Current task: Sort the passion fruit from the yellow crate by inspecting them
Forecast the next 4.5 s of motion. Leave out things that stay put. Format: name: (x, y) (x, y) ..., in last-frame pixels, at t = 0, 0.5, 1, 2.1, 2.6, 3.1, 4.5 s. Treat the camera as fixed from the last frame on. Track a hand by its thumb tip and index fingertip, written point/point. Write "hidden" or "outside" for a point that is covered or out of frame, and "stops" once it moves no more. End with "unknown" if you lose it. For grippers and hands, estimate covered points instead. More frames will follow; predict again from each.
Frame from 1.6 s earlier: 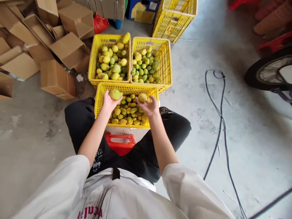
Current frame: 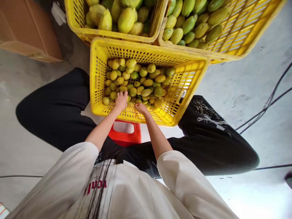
oblong olive-yellow passion fruit: hidden hidden (127, 92) (143, 128) (140, 119) hidden (136, 116)
left hand: (125, 103)/(127, 95) (128, 110)/(129, 101) (128, 106)/(124, 99) (115, 112)/(124, 113) (121, 111)/(119, 115) (117, 107)/(121, 116) (125, 113)/(125, 112)
right hand: (135, 106)/(132, 107) (127, 93)/(123, 88) (125, 95)/(125, 88) (143, 118)/(144, 122) (137, 111)/(137, 118) unknown

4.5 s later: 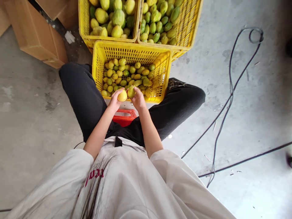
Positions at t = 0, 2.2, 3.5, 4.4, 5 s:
oblong olive-yellow passion fruit: (131, 92) (139, 92) (133, 89) (133, 95) (135, 95)
left hand: (122, 88)/(122, 89) (115, 88)/(118, 89) (116, 83)/(120, 85) (124, 92)/(122, 91) (121, 85)/(121, 90)

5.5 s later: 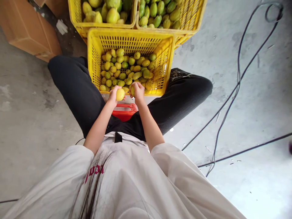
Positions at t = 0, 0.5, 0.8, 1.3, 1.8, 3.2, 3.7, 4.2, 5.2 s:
oblong olive-yellow passion fruit: (133, 91) (131, 89) (131, 92) (126, 90) (129, 94) (132, 89) (127, 94) (129, 91) (129, 89)
right hand: (130, 80)/(132, 85) (129, 81)/(131, 82) (127, 85)/(129, 86) (126, 83)/(129, 84) (123, 84)/(125, 87) (130, 81)/(133, 82) (123, 88)/(125, 88) (127, 83)/(132, 84) (128, 83)/(130, 84)

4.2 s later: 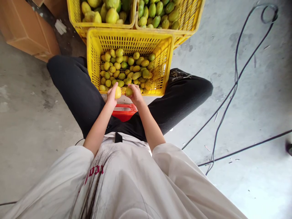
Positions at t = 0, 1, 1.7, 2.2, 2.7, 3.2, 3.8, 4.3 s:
left hand: (118, 80)/(117, 86) (120, 83)/(118, 87) (120, 84)/(119, 89) (124, 82)/(120, 88) (119, 85)/(119, 89) (123, 84)/(120, 89) (116, 86)/(119, 88) (120, 84)/(118, 88)
right hand: (127, 84)/(132, 85) (128, 83)/(129, 85) (124, 88)/(126, 89) (125, 88)/(130, 88) (123, 89)/(125, 87) (124, 87)/(128, 88) (122, 88)/(128, 87) (125, 91)/(126, 88)

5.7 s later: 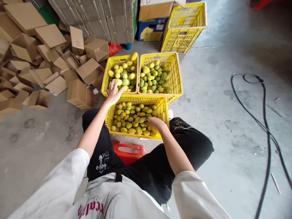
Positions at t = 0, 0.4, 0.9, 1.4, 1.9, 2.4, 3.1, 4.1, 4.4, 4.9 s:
round bright yellow passion fruit: (118, 82) (110, 86) (110, 86) (110, 86) (110, 86) hidden hidden hidden hidden hidden
left hand: (124, 90)/(120, 84) (130, 140)/(124, 138) (125, 141)/(127, 137) (127, 141)/(127, 138) (128, 142)/(128, 137) (127, 142)/(128, 137) (127, 141)/(127, 137) (128, 143)/(128, 139) stops

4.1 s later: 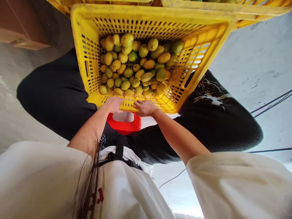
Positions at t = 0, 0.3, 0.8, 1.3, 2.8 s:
right hand: (135, 113)/(134, 105) (136, 112)/(134, 105) (136, 112)/(133, 106) (136, 112)/(133, 106) (134, 119)/(133, 108)

